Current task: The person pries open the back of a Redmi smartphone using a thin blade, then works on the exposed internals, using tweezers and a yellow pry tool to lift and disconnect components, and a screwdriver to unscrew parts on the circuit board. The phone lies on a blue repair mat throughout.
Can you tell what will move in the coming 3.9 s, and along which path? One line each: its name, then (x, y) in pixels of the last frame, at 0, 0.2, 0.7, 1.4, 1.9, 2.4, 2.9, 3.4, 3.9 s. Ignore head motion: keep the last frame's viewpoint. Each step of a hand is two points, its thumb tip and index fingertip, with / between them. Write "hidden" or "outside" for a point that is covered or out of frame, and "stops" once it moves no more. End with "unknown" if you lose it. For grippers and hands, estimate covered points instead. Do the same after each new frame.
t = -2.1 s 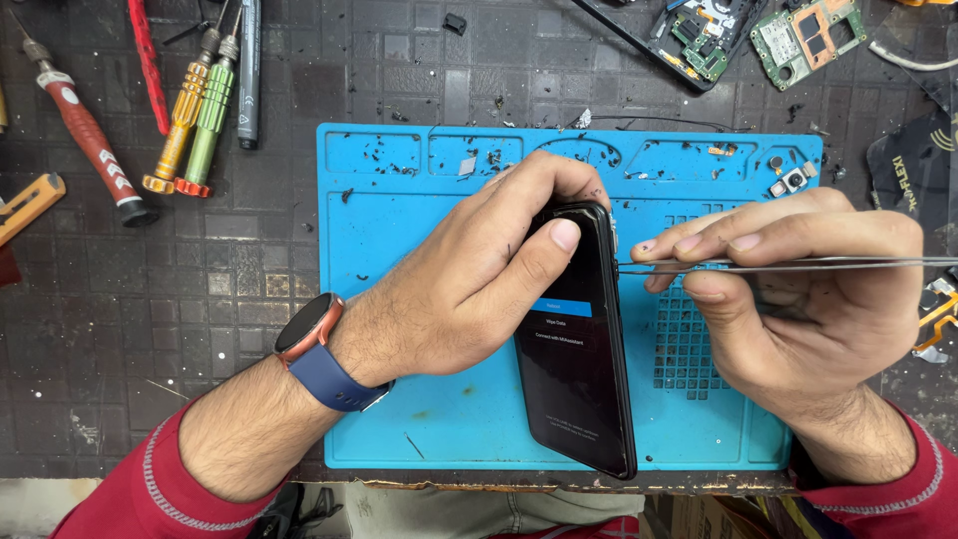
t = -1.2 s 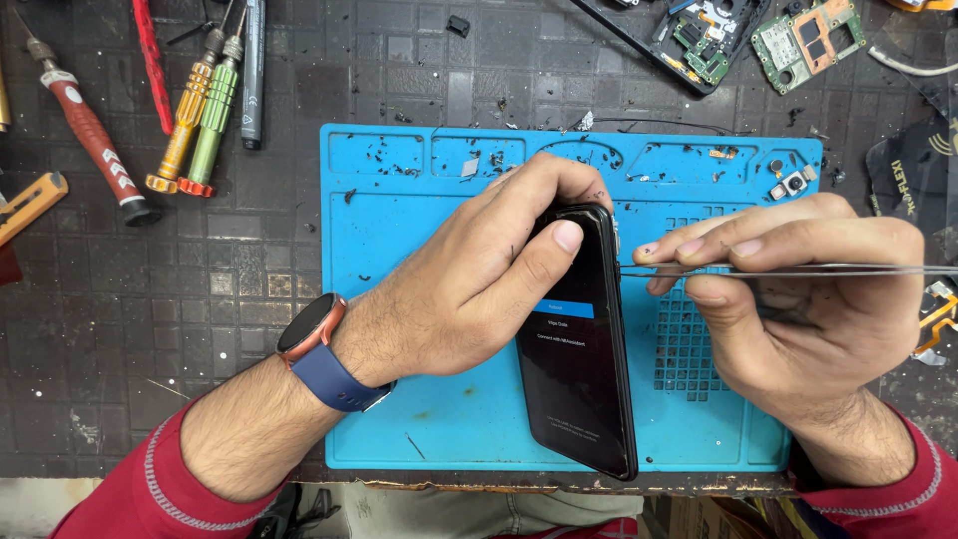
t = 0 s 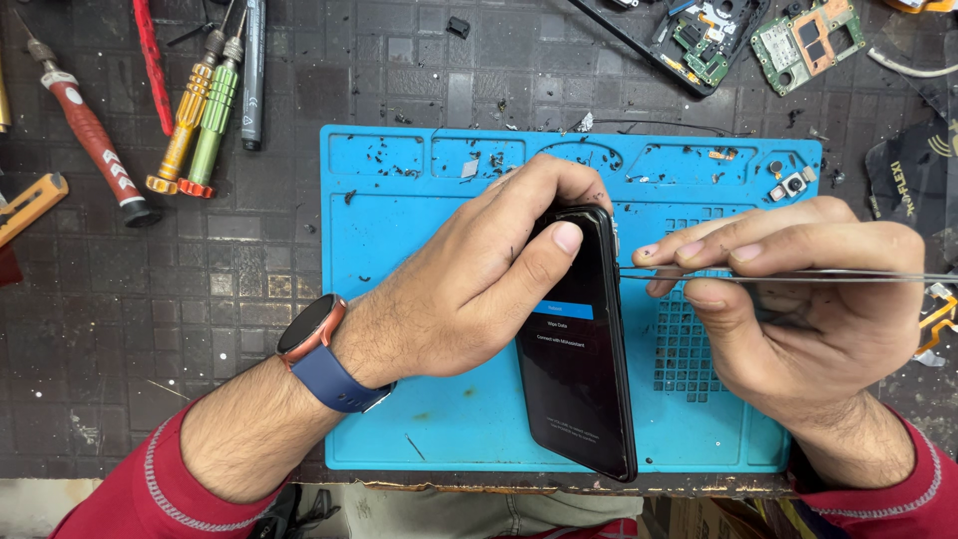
black Redmi smartphone: (576, 343) (566, 339) (547, 319) (513, 318) (507, 318) (287, 512) outside outside outside
long metal tweezers: (795, 275) (786, 269) (765, 241) (722, 228) (717, 210) (733, 318) (657, 356) hidden hidden
left hand: (573, 229)/(595, 207) (565, 226)/(585, 201) (545, 205)/(567, 183) (504, 202)/(537, 181) (502, 199)/(536, 178) (217, 318)/(347, 250) (15, 341)/(253, 256) outside/(225, 261) outside/(172, 265)
right hand: (699, 279)/(775, 235) (695, 277)/(768, 233) (673, 266)/(747, 216) (664, 244)/(709, 190) (666, 226)/(713, 172) (674, 388)/(734, 292) unknown

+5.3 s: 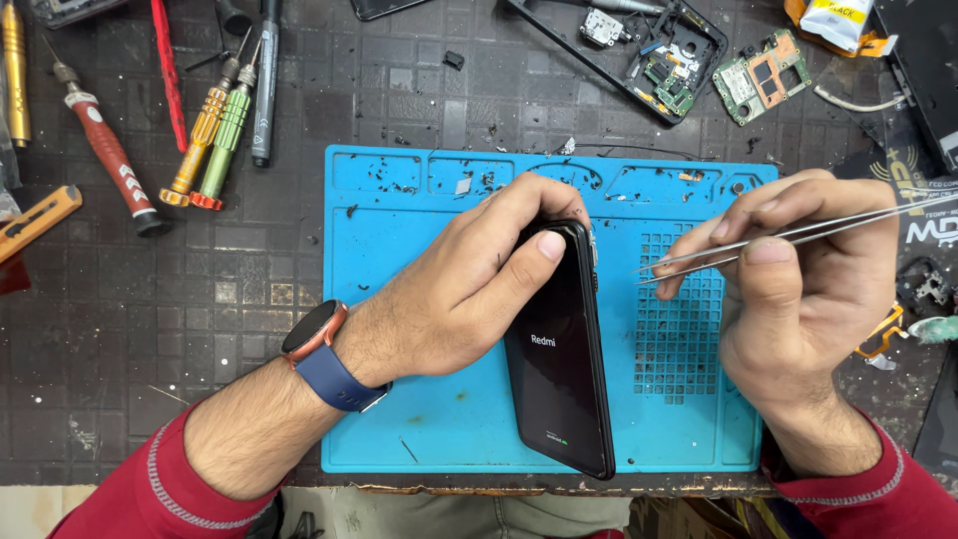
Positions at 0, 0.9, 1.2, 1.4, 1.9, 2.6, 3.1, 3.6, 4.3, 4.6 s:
black Redmi smartphone: (557, 349) (545, 340) (566, 334) (559, 335) (582, 328) (593, 328) stops
long metal tweezers: (793, 235) (793, 219) (805, 221) (859, 204) (865, 205) (845, 206) (840, 207) (839, 205) (820, 212) (816, 212)
left hand: (559, 239)/(577, 220) (544, 227)/(568, 208) (553, 231)/(571, 211) (559, 214)/(582, 209) (564, 212)/(587, 210) (581, 212)/(596, 211) (583, 204)/(595, 213) (581, 202)/(595, 212) (589, 205)/(602, 211) (588, 205)/(604, 207)
right hand: (762, 237)/(779, 217) (761, 223)/(778, 203) (773, 218)/(790, 200) (812, 209)/(827, 190) (811, 204)/(830, 182) (794, 212)/(808, 189) (782, 213)/(799, 199) (782, 216)/(802, 191) (769, 217)/(789, 197) (765, 216)/(787, 198)

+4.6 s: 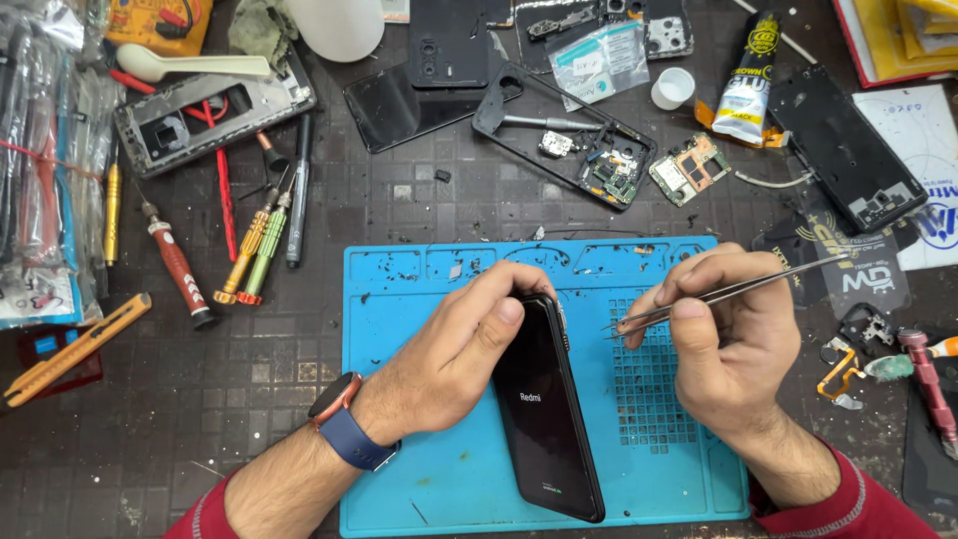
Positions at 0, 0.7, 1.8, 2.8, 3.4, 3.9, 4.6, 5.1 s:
long metal tweezers: (718, 293) (719, 302) (716, 305) (712, 304) (686, 281) (666, 282) (671, 282) (674, 281)
right hand: (679, 298)/(696, 282) (679, 306)/(696, 292) (677, 309)/(698, 289) (672, 308)/(693, 289) (640, 289)/(658, 271) (625, 288)/(639, 271) stops

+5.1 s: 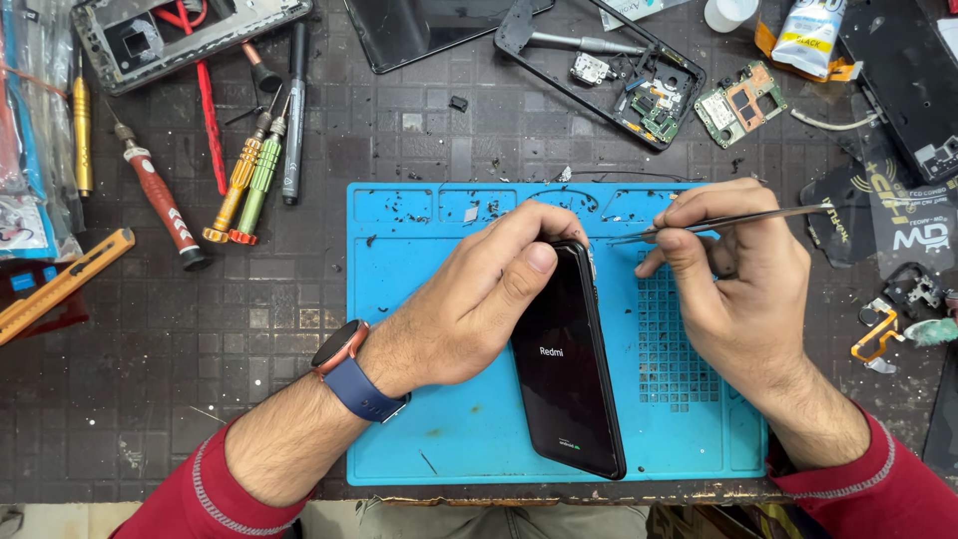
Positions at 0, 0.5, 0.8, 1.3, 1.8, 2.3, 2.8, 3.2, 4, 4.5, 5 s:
long metal tweezers: (714, 225) (713, 224) (719, 223) (733, 223) (742, 221) (729, 223) (720, 225) (724, 225) (731, 224) (736, 226) (750, 219)
right hand: (664, 230)/(683, 213) (663, 230)/(683, 212) (668, 229)/(687, 213) (681, 224)/(703, 220) (693, 225)/(717, 211) (675, 229)/(698, 222) (667, 231)/(691, 223) (672, 232)/(694, 224) (676, 230)/(699, 225) (683, 227)/(707, 221) (716, 236)/(706, 222)

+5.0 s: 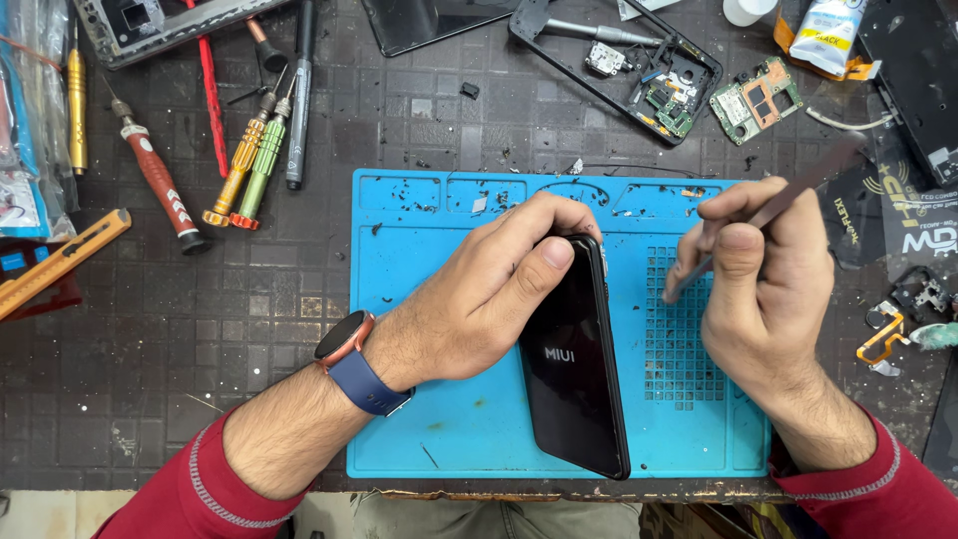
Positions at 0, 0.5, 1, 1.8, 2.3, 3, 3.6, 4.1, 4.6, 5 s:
black Redmi smartphone: (572, 356) (574, 356) (575, 359) (567, 342) stops
long metal tweezers: (763, 217) (712, 228) (701, 240) (701, 236) (696, 237) (690, 236) (684, 237) (689, 246) (686, 429) (651, 474)
left hand: (567, 244)/(592, 240) (569, 244)/(590, 240) (574, 247)/(590, 242) (560, 224)/(569, 232) (554, 218)/(559, 229) (559, 222)/(558, 232) (560, 223)/(558, 235) (557, 217)/(559, 233) (554, 205)/(564, 234) (554, 206)/(564, 236)
right hand: (729, 234)/(717, 219) (696, 230)/(669, 224) (703, 227)/(680, 254) (700, 220)/(678, 252) (694, 220)/(672, 253) (682, 226)/(660, 252) (670, 245)/(655, 257) (660, 269)/(659, 270) (639, 405)/(615, 393) (627, 454)/(597, 422)

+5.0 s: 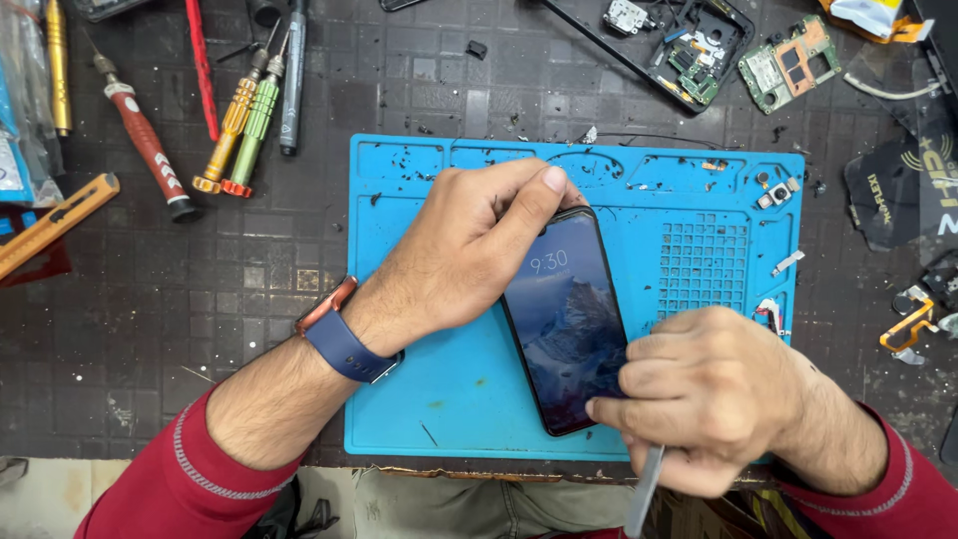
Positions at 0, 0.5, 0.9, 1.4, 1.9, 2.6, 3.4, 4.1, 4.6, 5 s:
long metal tweezers: (653, 461) (660, 471) (663, 386) (691, 340) (802, 202) (768, 237) (793, 228) (774, 266) (770, 264) (762, 266)
left hand: (560, 176)/(570, 211) (561, 181)/(566, 208) (563, 181)/(568, 204) (565, 188)/(562, 210) (573, 205)/(569, 219) (572, 214)/(582, 217) (587, 225)/(573, 226) (586, 225)/(565, 227) stops
right hand: (628, 440)/(598, 406) (635, 431)/(598, 411) (639, 353)/(606, 331) (657, 300)/(632, 283) (783, 218)/(738, 219) (740, 249)/(701, 220) (756, 246)/(757, 222) (711, 280)/(724, 250) (699, 280)/(719, 248) (694, 278)/(716, 252)

